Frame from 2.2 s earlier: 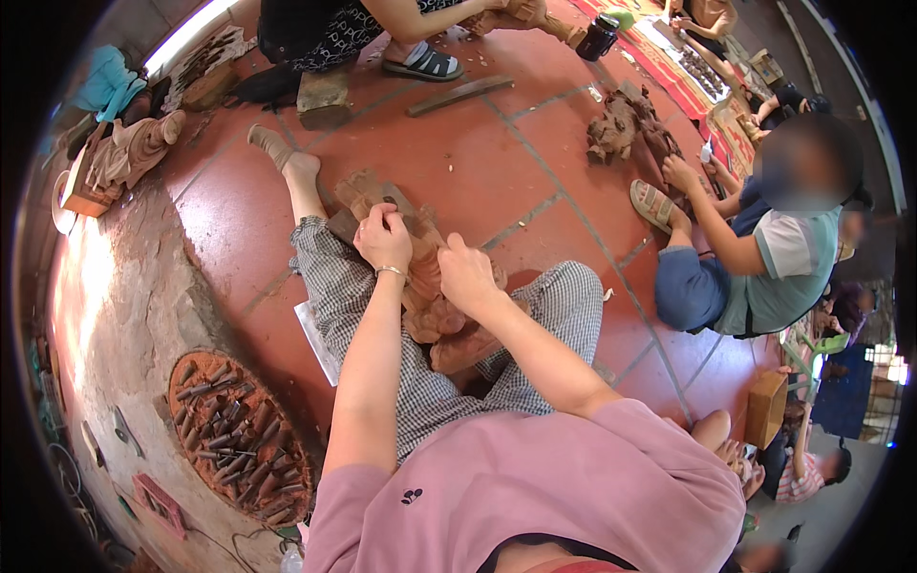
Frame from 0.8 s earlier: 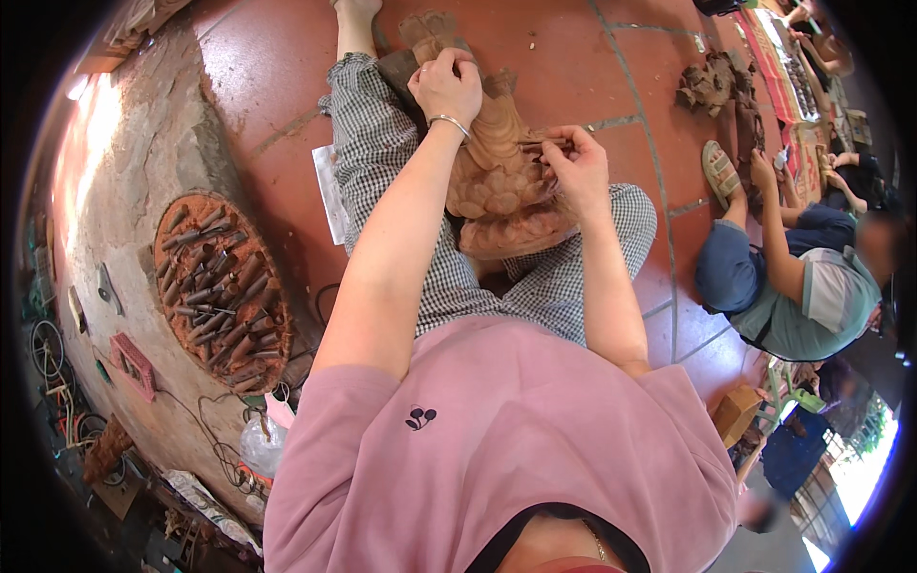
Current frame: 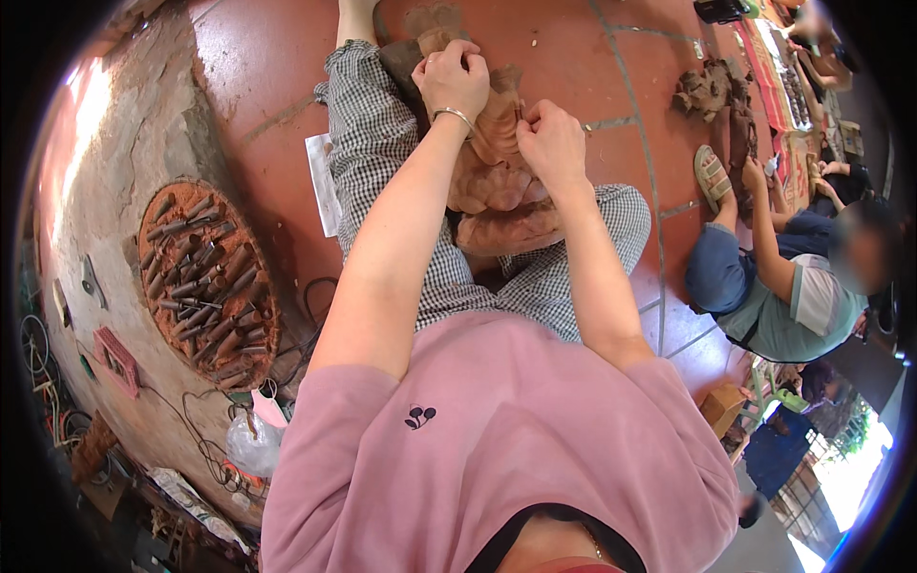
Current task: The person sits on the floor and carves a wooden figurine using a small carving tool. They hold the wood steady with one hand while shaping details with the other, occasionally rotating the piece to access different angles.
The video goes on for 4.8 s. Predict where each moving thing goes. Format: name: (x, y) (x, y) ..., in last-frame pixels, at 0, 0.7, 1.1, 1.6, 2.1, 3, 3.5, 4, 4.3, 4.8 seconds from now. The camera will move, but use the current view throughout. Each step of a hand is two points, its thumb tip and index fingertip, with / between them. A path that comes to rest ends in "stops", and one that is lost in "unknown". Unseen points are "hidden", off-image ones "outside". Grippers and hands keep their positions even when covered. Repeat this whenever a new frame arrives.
carved wooden figurine: (490, 143) (490, 144) (489, 143) (496, 139) (492, 141) (489, 147) (493, 141) (491, 142) (477, 155) (459, 127)
small thin carving tool: (519, 115) (515, 112) (512, 122) (552, 125) (508, 136) (474, 142) (520, 137) (511, 154) hidden hidden
left hand: (469, 55)/(474, 53) (469, 55)/(473, 54) (468, 57)/(471, 55) (466, 55)/(472, 53) (467, 55)/(472, 54) (467, 54)/(472, 53) (465, 53)/(471, 53) (466, 54)/(471, 54) (458, 58)/(462, 56) (439, 54)/(445, 52)
right hand: (525, 126)/(530, 129) (522, 120)/(524, 125) (520, 127)/(523, 130) (558, 134)/(557, 129) (517, 139)/(518, 131) (489, 141)/(487, 133) (531, 136)/(532, 127) (517, 152)/(523, 143) (503, 154)/(509, 148) (484, 151)/(489, 146)

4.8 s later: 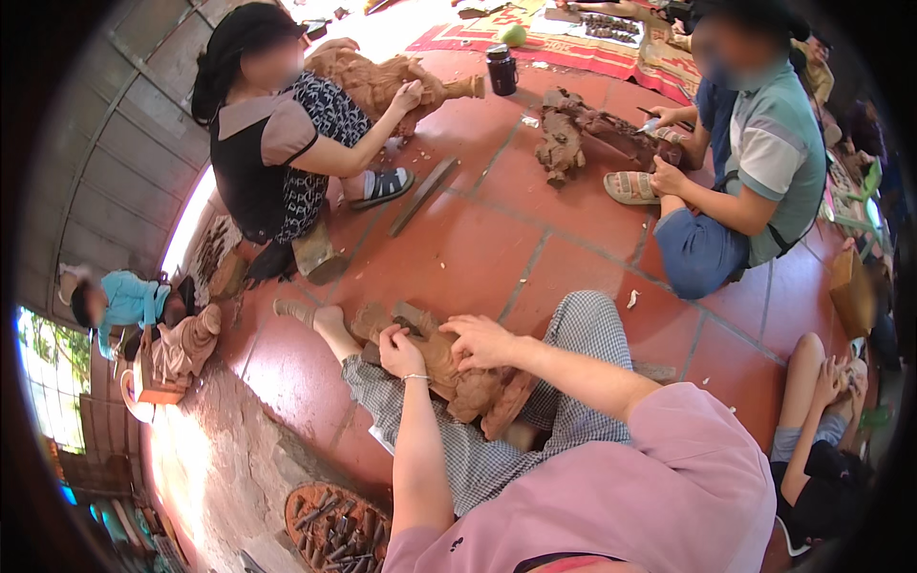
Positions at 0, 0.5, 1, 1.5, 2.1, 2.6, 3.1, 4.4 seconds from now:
small thin carving tool: hidden hidden hidden hidden hidden hidden (463, 344) (446, 383)
left hand: (393, 335)/(396, 330) (390, 333)/(392, 327) (386, 335)/(389, 329) (389, 333)/(391, 327) (391, 335)/(393, 328) (393, 334)/(396, 328) (407, 337)/(401, 333) (438, 382)/(447, 379)
right hand: (459, 374)/(459, 368) (448, 375)/(450, 372) (439, 378)/(440, 373) (443, 379)/(446, 374) (451, 378)/(452, 372) (448, 378)/(448, 372) (470, 343)/(471, 339) (457, 385)/(459, 381)

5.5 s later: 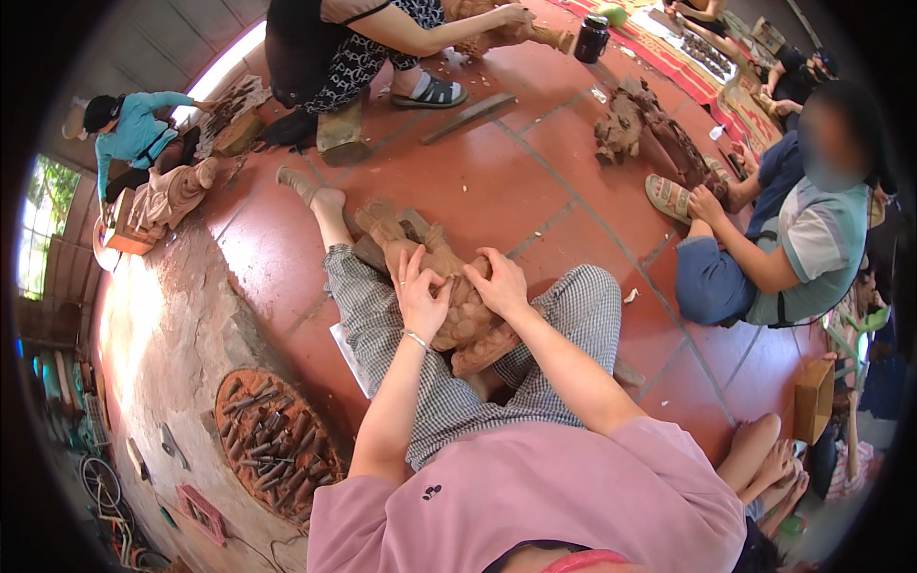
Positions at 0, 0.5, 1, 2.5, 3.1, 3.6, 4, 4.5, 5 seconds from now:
small thin carving tool: (449, 284) (454, 276) (454, 271) hidden (451, 262) (446, 271) (454, 259) stops
left hand: (449, 282)/(437, 287) (450, 276)/(439, 281) (455, 274)/(442, 280) (446, 265)/(440, 269) (448, 265)/(437, 269) (446, 272)/(432, 276) (449, 266)/(437, 269) (450, 263)/(439, 265) (442, 261)/(434, 264)

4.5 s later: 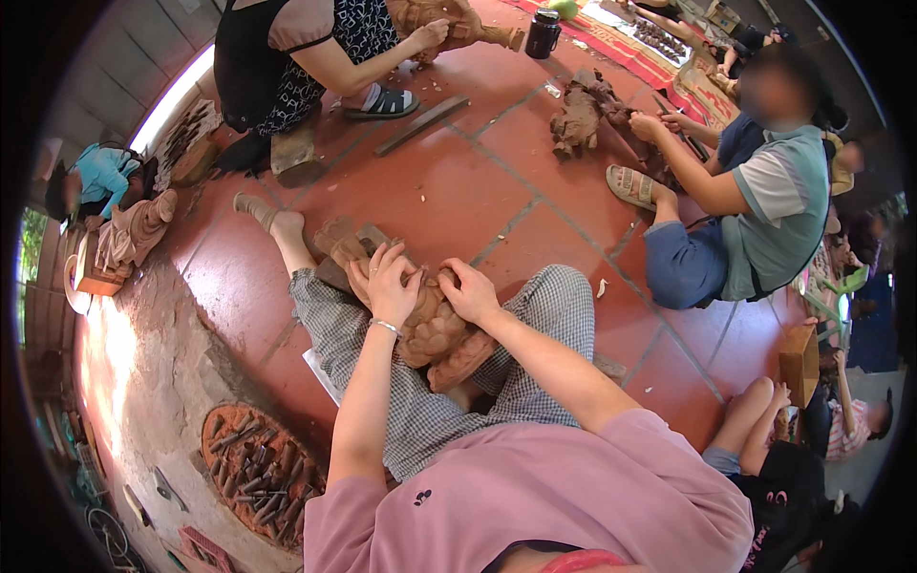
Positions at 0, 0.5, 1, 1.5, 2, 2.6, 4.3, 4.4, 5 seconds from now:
carved wooden figurine: (421, 312) (413, 302) (419, 306) (414, 304) (425, 294) (432, 295) (417, 302) stops
left hand: (417, 276)/(406, 279) (409, 274)/(401, 279) (410, 284)/(404, 284) (430, 285)/(423, 273) (439, 269)/(428, 274) (430, 276)/(418, 281) (411, 276)/(403, 283) (412, 276)/(403, 283) (418, 286)/(412, 296)

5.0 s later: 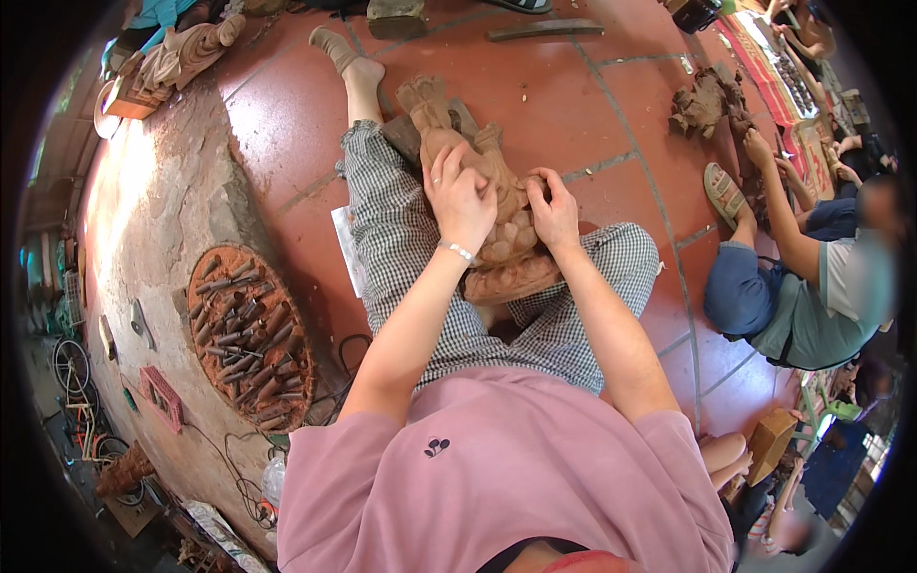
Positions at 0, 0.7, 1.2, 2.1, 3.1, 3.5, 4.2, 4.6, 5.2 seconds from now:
small thin carving tool: (490, 183) (498, 169) (490, 185) (507, 180) hidden hidden (498, 204) (501, 203) (506, 186)
left hand: (491, 181)/(482, 188) (494, 174)/(481, 177) (490, 187)/(476, 191) (502, 185)/(487, 185) (496, 167)/(491, 162) (496, 162)/(489, 163) (496, 203)/(483, 206) (497, 203)/(490, 204) (498, 192)/(493, 195)

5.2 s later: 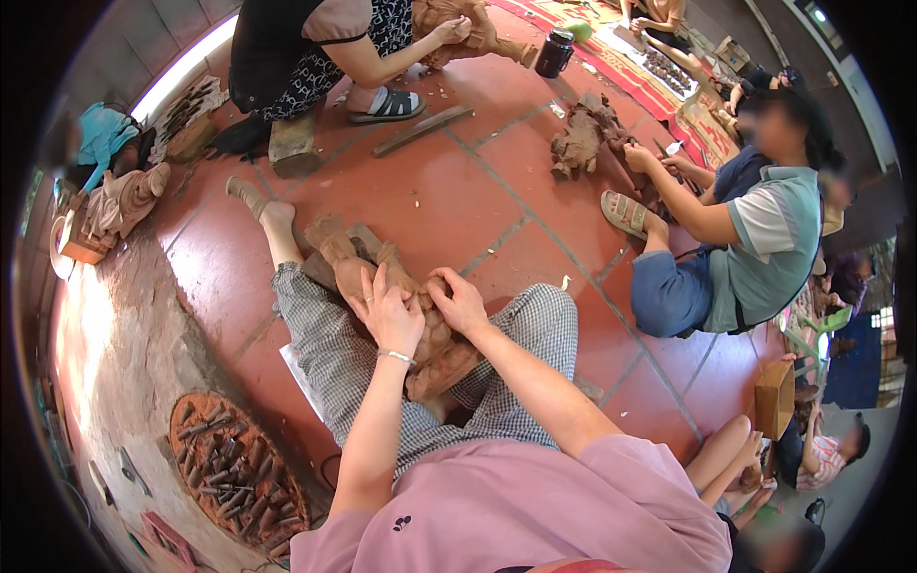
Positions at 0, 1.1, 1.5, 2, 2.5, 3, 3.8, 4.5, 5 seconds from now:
carved wooden figurine: (408, 315) (414, 270) (429, 259) (422, 291) (400, 314) (401, 311) (397, 313) (399, 303) (399, 299)
small thin carving tool: (414, 295) hidden hidden hidden (406, 292) (408, 285) (385, 293) (416, 292) (406, 305)
left hand: (409, 302)/(405, 307) (438, 261)/(433, 255) (442, 251)/(438, 243) (437, 276)/(432, 274) (406, 294)/(396, 296) (406, 287)/(394, 291) (396, 288)/(393, 291) (391, 278)/(387, 266) (375, 252)/(366, 238)
right hand: (430, 286)/(434, 275) (446, 245)/(445, 232) (461, 241)/(457, 226) (458, 254)/(457, 248) (431, 277)/(435, 267) (428, 275)/(432, 268) (405, 320)/(391, 304) (434, 298)/(425, 290) (415, 303)/(409, 297)

